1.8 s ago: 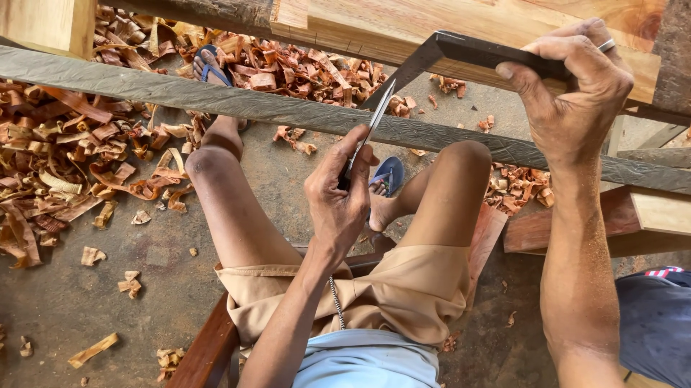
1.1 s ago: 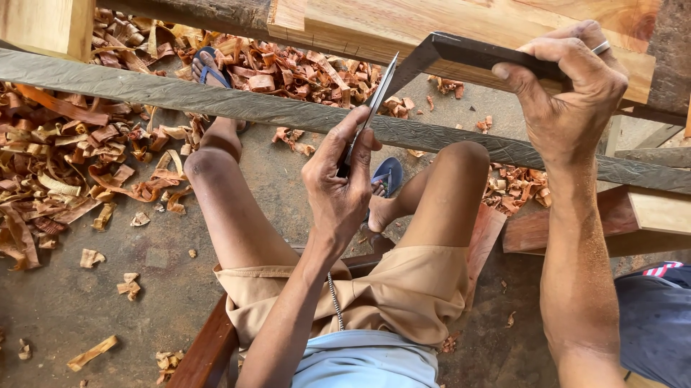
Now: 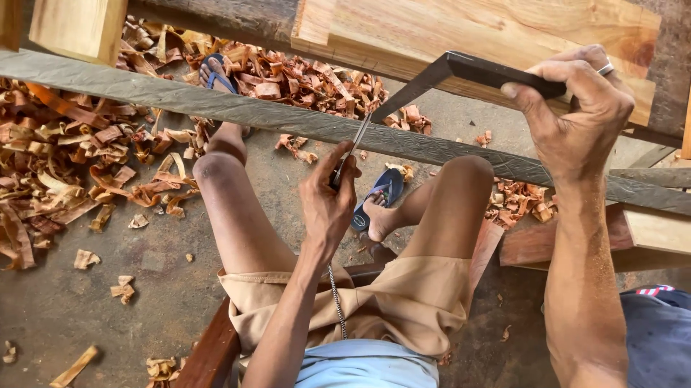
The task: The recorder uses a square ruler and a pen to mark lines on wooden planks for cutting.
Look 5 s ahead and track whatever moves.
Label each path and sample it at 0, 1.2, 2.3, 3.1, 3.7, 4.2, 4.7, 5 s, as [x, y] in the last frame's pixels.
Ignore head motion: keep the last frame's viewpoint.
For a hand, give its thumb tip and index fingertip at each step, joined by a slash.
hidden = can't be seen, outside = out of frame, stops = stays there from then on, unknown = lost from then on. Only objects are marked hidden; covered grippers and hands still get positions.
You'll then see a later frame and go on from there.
try square with black handle: [456, 65] [425, 49] [419, 46] [407, 42] [405, 40] [393, 29] [398, 33] [408, 75]
ballpoint pen with black cap: [354, 145] [347, 131] [332, 126] [337, 128] [331, 127] [308, 155] [305, 146] [322, 162]
left hand: [351, 164]/[347, 144] [346, 157]/[342, 132] [330, 146]/[325, 125] [334, 151]/[331, 129] [331, 155]/[325, 132] [306, 164]/[306, 141] [303, 163]/[304, 148] [323, 177]/[321, 153]
right hand: [515, 99]/[528, 85] [474, 84]/[494, 69] [473, 80]/[495, 64] [461, 80]/[482, 62] [459, 64]/[479, 55] [454, 44]/[472, 37] [457, 55]/[467, 45] [463, 88]/[478, 86]

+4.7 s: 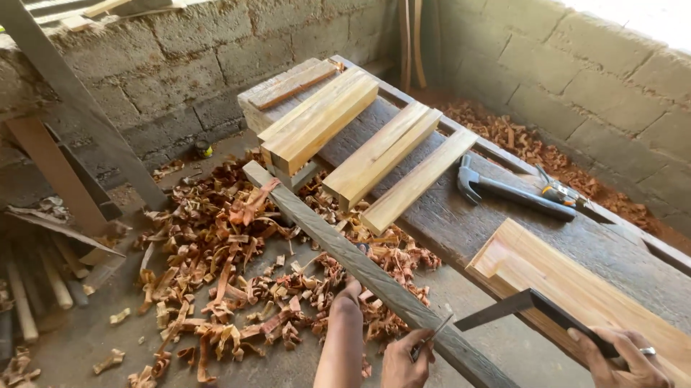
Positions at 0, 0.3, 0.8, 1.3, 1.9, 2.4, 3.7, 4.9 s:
try square with black handle: [533, 300] [542, 330] [550, 329] [548, 323] [550, 322] [550, 322] [536, 307] [536, 308]
ballpoint pen with black cap: [434, 334] [450, 353] [472, 333] [480, 328] [479, 329] [511, 324] [461, 335] [492, 307]
left hand: [428, 345]/[431, 335] [446, 365]/[452, 346] [466, 348]/[468, 330] [473, 342]/[475, 324] [473, 344]/[475, 326] [501, 341]/[503, 321] [455, 348]/[456, 333] [484, 325]/[485, 306]
right hand: [580, 338]/[590, 335] [588, 362]/[602, 368] [585, 362]/[608, 368] [584, 356]/[605, 362] [585, 356]/[608, 362] [585, 355]/[607, 360] [571, 340]/[589, 344] [568, 338]/[591, 344]

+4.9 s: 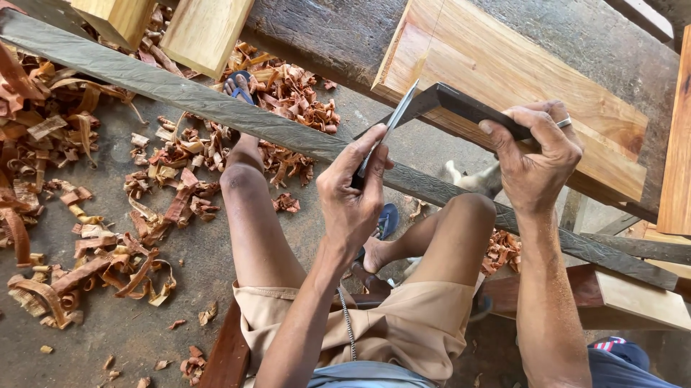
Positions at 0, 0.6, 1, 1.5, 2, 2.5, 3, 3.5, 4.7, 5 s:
try square with black handle: [445, 97] [443, 96] [445, 92] [422, 277] [408, 340] [370, 329] [345, 312] [347, 316] [342, 318] [370, 323]
ballpoint pen with black cap: [391, 123] [396, 123] [360, 145] [415, 239] [551, 327] [643, 226] [607, 158] [596, 160] [587, 160] [615, 204]
left hand: [385, 151]/[382, 126] [389, 149]/[389, 123] [356, 162]/[352, 138] [402, 257]/[410, 257] [519, 347]/[522, 329] [470, 352]/[465, 323] [404, 345]/[418, 332] [412, 343]/[428, 317] [414, 329]/[428, 306] [465, 161]/[501, 132]
right hand: [481, 124]/[505, 121] [481, 125]/[502, 122] [484, 123]/[506, 120] [474, 289]/[486, 275] [543, 347]/[543, 314] [610, 173]/[596, 172] [560, 117]/[563, 140] [551, 118]/[557, 143] [545, 120]/[551, 148] [625, 151]/[596, 153]

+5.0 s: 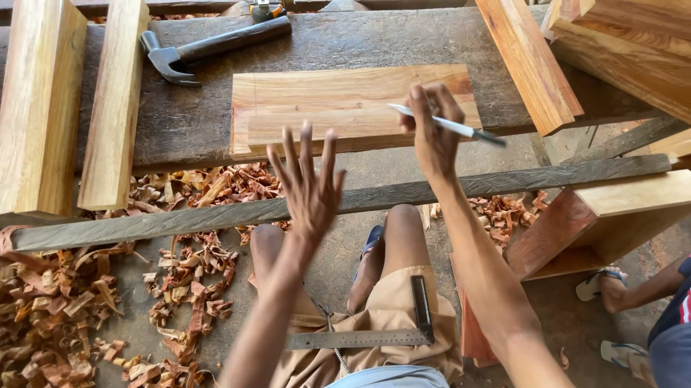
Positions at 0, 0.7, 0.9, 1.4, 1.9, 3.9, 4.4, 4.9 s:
ballpoint pen with black cap: [448, 125] [482, 121] [456, 84] [424, 70] [423, 76] hidden outside [480, 357]
wide light wooden board: [352, 100] [376, 86] [362, 78] [367, 69] [365, 69] [466, 236] outside [510, 302]
short wooden batten: [362, 125] [367, 35] hidden hidden hidden hidden hidden [340, 175]
left hand: [348, 162]/[330, 133] [342, 74]/[304, 44] [343, 54]/[305, 22] [347, 65]/[303, 27] [347, 65]/[305, 34] unknown
right hand: [415, 91]/[407, 102] [445, 79]/[455, 83] [418, 43]/[432, 62] [393, 30]/[402, 50] [390, 36]/[400, 59] [452, 250]/[429, 248] outside [479, 342]/[476, 347]

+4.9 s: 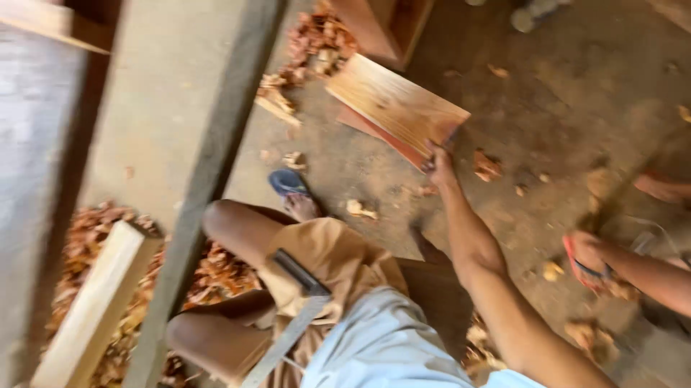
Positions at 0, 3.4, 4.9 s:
ballpoint pen with black cap: [445, 149] hidden [214, 122]
wide light wooden board: [397, 108] outside outside
left hand: [82, 377]/[66, 350] outside outside

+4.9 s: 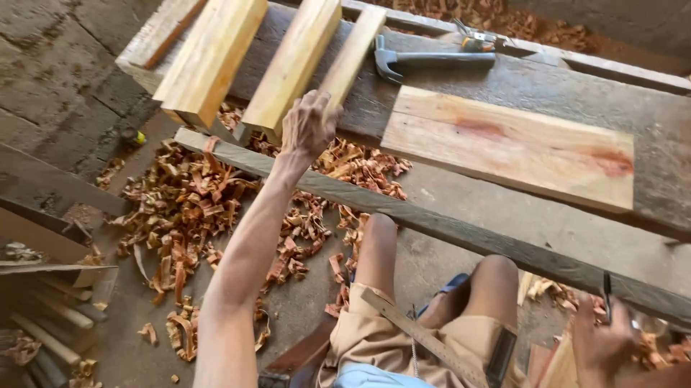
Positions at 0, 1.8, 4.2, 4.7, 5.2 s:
ballpoint pen with black cap: [607, 296] [596, 337] hidden hidden [547, 227]
wide board with red knots: [507, 145] [507, 145] hidden hidden [545, 175]
short wooden batten: [292, 59] [292, 69] [303, 84] stops
short wooden batten: [192, 45] [192, 45] [202, 83] [205, 83] [270, 71]
left hand: [333, 113]/[320, 94] [313, 110]/[295, 96] [184, 126]/[194, 145] [170, 121]/[189, 126] [206, 145]/[215, 134]
right hand: [586, 305]/[605, 310] [543, 349]/[559, 345] unknown

